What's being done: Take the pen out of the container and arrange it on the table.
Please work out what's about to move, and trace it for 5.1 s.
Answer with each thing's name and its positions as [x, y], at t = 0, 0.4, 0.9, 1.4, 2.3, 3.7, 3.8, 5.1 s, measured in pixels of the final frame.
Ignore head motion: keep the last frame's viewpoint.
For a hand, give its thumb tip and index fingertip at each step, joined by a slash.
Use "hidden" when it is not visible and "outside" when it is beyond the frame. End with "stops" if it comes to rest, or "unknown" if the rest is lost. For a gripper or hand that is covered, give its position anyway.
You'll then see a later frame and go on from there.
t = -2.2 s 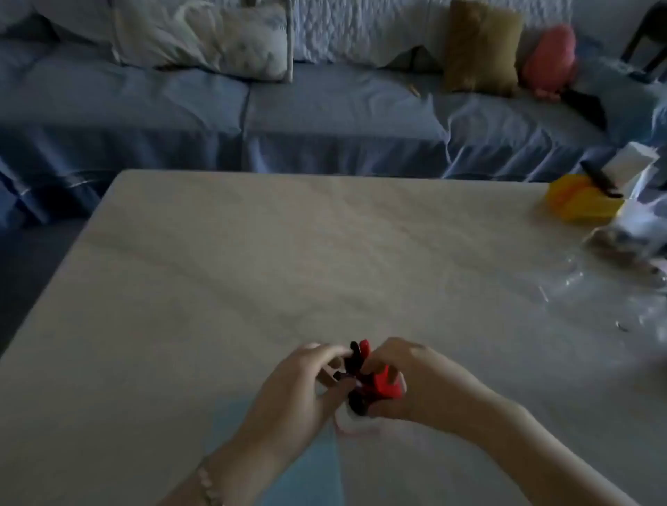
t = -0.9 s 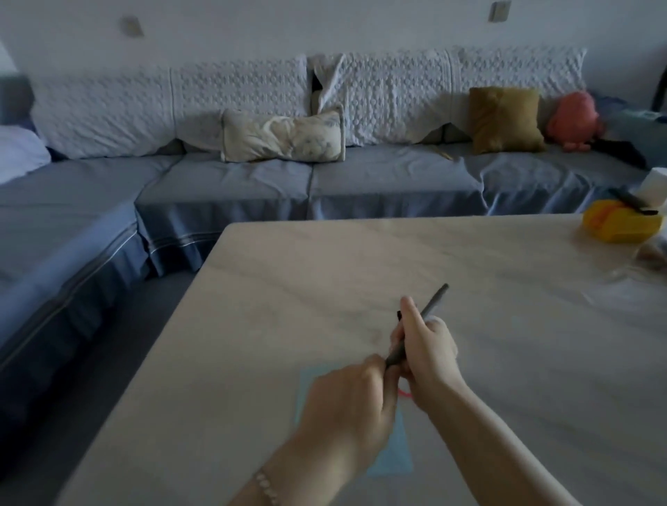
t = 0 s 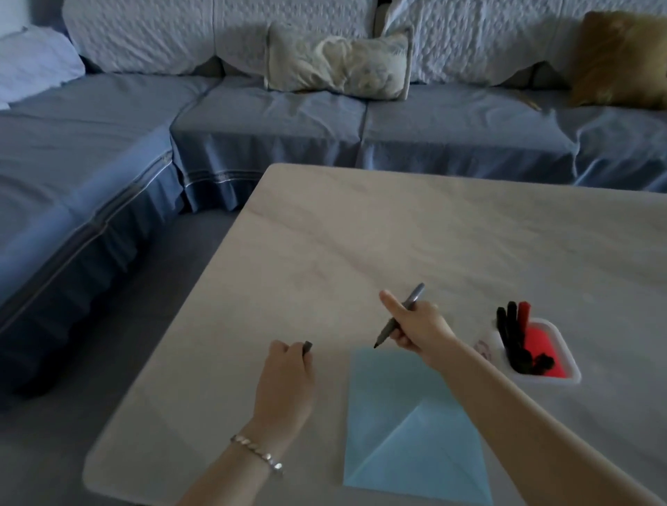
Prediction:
gray pen: [400, 315] [339, 311] [328, 308] stops
gray pen cap: [306, 347] [300, 341] [301, 329] stops
thin black marker: hidden hidden hidden hidden [491, 338] [385, 295] [378, 298] [377, 306]
small black marker cap: hidden hidden hidden hidden [498, 266] [305, 350] [311, 334] [360, 300]
left hand: [306, 346]/[306, 351] [301, 339]/[301, 340] [307, 334]/[305, 319] [457, 326]/[463, 316] [484, 357]/[457, 314] [306, 341]/[304, 365] [316, 329]/[310, 351] [367, 297]/[357, 303]
right hand: [380, 290]/[394, 320] [320, 300]/[340, 308] [340, 291]/[348, 280] [529, 378]/[520, 347] [480, 289]/[463, 288] [374, 295]/[377, 299] [377, 285]/[370, 304] [371, 299]/[385, 312]

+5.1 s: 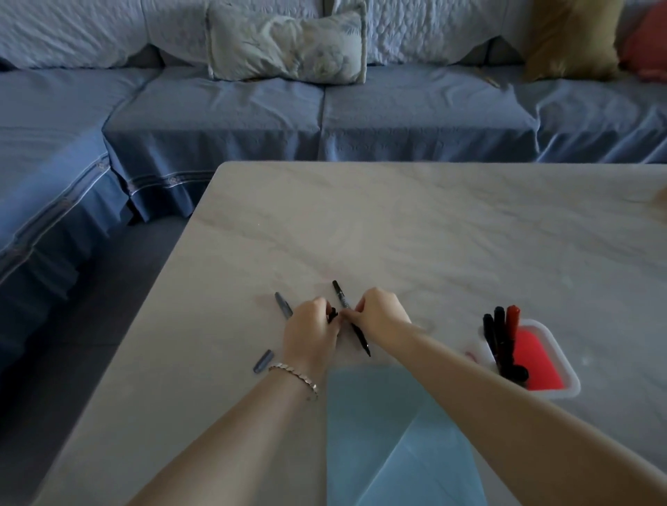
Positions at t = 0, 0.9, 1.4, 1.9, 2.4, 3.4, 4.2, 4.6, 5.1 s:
thick black marker: hidden [556, 364] [314, 348] [383, 358] [431, 278] [286, 419] [283, 394] [282, 382] [282, 382]
large black marker cap: hidden [600, 326] [363, 406] [355, 387] [245, 440] [234, 414] [229, 421] stops
thin black marker: hidden hidden hidden hidden hidden hidden hidden outside [363, 375]
small black marker cap: hidden hidden hidden hidden hidden hidden hidden [559, 317] [349, 391]
left hand: [340, 309]/[328, 318] [414, 345]/[424, 345] [356, 377]/[387, 399] [377, 382]/[347, 404] [279, 417]/[263, 488] [247, 409]/[240, 407] [372, 353]/[375, 354] [411, 370]/[417, 373] [358, 330]/[373, 352]
right hand: [344, 311]/[361, 324] [553, 319]/[565, 324] [379, 411]/[368, 397] [391, 265]/[425, 322] [420, 237]/[447, 263] [268, 390]/[283, 390] [498, 326]/[529, 324] [537, 320]/[532, 314] [376, 411]/[383, 378]

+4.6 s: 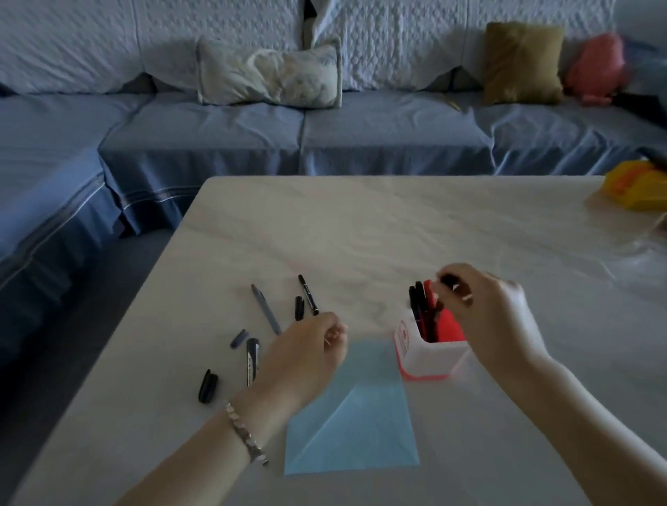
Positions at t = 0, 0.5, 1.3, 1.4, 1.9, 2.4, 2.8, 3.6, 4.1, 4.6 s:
thin black marker: [442, 300] [285, 276] [360, 295] [361, 300] [382, 297] [365, 301] [366, 290] stops
small black marker cap: [449, 281] [293, 336] [266, 330] [263, 330] [318, 309] [350, 296] [349, 305] stops
thin black marker: hidden hidden hidden hidden hidden hidden hidden [443, 248] [334, 276] [357, 302]
small black marker cap: hidden hidden hidden hidden hidden hidden hidden [432, 247] [376, 296] [331, 335]
left hand: [345, 325]/[351, 329] [303, 293]/[311, 307] [256, 326]/[260, 347] [271, 325]/[281, 339] [328, 306]/[330, 300] [354, 297]/[345, 303] [342, 304]/[344, 303] [356, 292]/[370, 316] [327, 296]/[333, 318] [345, 327]/[340, 346]
right hand: [433, 283]/[433, 280] [307, 340]/[312, 317] [355, 269]/[356, 289] [355, 275]/[357, 297] [373, 279]/[382, 303] [360, 288]/[372, 287] [386, 254]/[380, 259] [415, 241]/[422, 247] [340, 293]/[350, 298] [340, 300]/[337, 329]

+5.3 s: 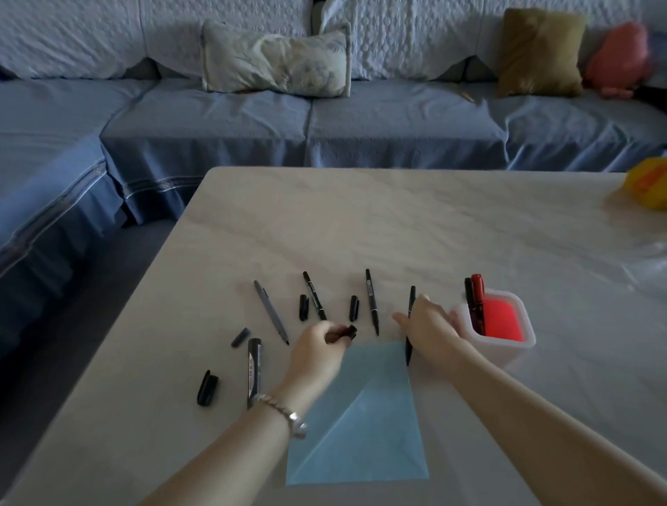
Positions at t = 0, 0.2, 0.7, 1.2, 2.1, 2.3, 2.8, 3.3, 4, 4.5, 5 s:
thin black marker: [410, 324] [416, 316] [430, 312] stops
small black marker cap: [345, 334] [373, 318] [402, 321] [395, 323] stops
thin black marker: [474, 313] [474, 313] hidden hidden [511, 312] [508, 305] [386, 310] [416, 322] [475, 376] [476, 353] [474, 353]
small black marker cap: [469, 290] [469, 290] hidden hidden [520, 275] [482, 291] [346, 327] [388, 358] [403, 370] [440, 360] [443, 371]
left hand: [350, 333]/[351, 329] [376, 320]/[373, 313] [400, 313]/[396, 318] [378, 305]/[388, 310] [381, 331]/[397, 341] [392, 312]/[402, 330] [340, 324]/[343, 326] [388, 354]/[386, 389] [409, 369]/[403, 389] [445, 363]/[437, 366] [435, 356]/[437, 364]
right hand: [393, 309]/[413, 317] [405, 303]/[420, 305] [440, 282]/[432, 273] [484, 271]/[472, 257] [498, 270]/[502, 282] [450, 293]/[429, 265] [377, 316]/[384, 307] [387, 314]/[391, 349] [446, 364]/[477, 390] [451, 345]/[479, 360] [457, 338]/[485, 363]

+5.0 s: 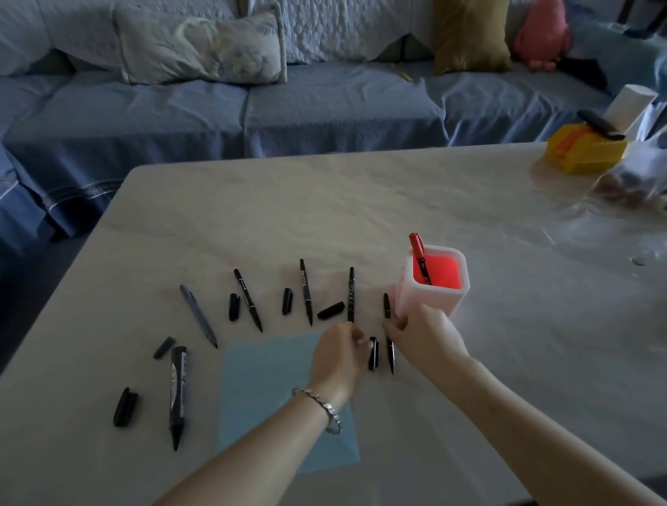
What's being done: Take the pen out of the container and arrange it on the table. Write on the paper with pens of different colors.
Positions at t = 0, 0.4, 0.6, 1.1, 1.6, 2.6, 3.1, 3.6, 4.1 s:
red marker: [423, 268] [421, 259] [415, 256] [309, 335] [267, 306] [360, 339] [454, 324] [473, 336] [381, 358]
red marker cap: [417, 245] [415, 245] [413, 237] [270, 336] [231, 336] [302, 377] [367, 378] [395, 394] [384, 392]
left hand: [364, 339]/[366, 347] [317, 324]/[326, 320] [304, 323]/[315, 322] [292, 340]/[293, 334] [256, 329]/[263, 335] [306, 376]/[295, 388] [367, 366]/[363, 379] [382, 380]/[373, 382] [293, 421]/[278, 369]
right hand: [385, 318]/[409, 339] [414, 244]/[423, 249] [407, 243]/[413, 235] [285, 346]/[271, 329] [302, 302]/[314, 306] [355, 327]/[366, 332] [433, 315]/[450, 328] [444, 322]/[457, 339] [355, 330]/[345, 342]

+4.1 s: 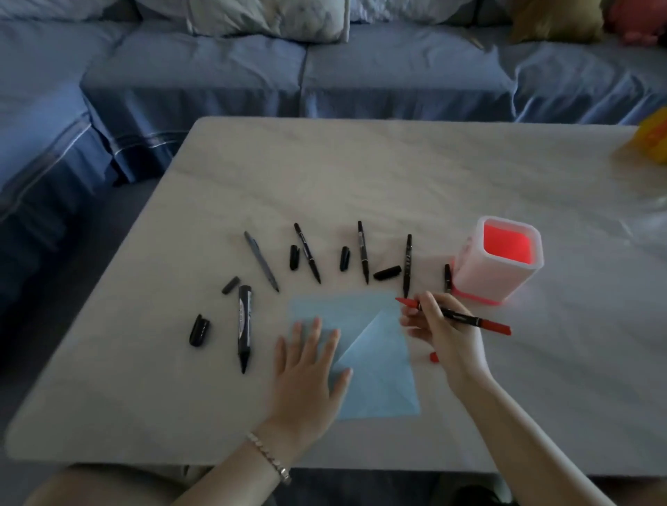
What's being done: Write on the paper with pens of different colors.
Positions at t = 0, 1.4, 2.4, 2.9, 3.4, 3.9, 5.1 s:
red marker: [453, 316] [354, 290] [351, 290] [357, 290] [418, 302] [483, 366] [471, 359]
left hand: [353, 365]/[335, 319] [325, 353]/[308, 327] [324, 351]/[306, 325] [324, 352]/[306, 327] [323, 353]/[307, 342] stops
right hand: [420, 291]/[409, 300] [329, 286]/[334, 300] [325, 292]/[331, 304] [332, 290]/[338, 300] [390, 292]/[388, 319] [456, 354]/[493, 384] [444, 298]/[459, 318]

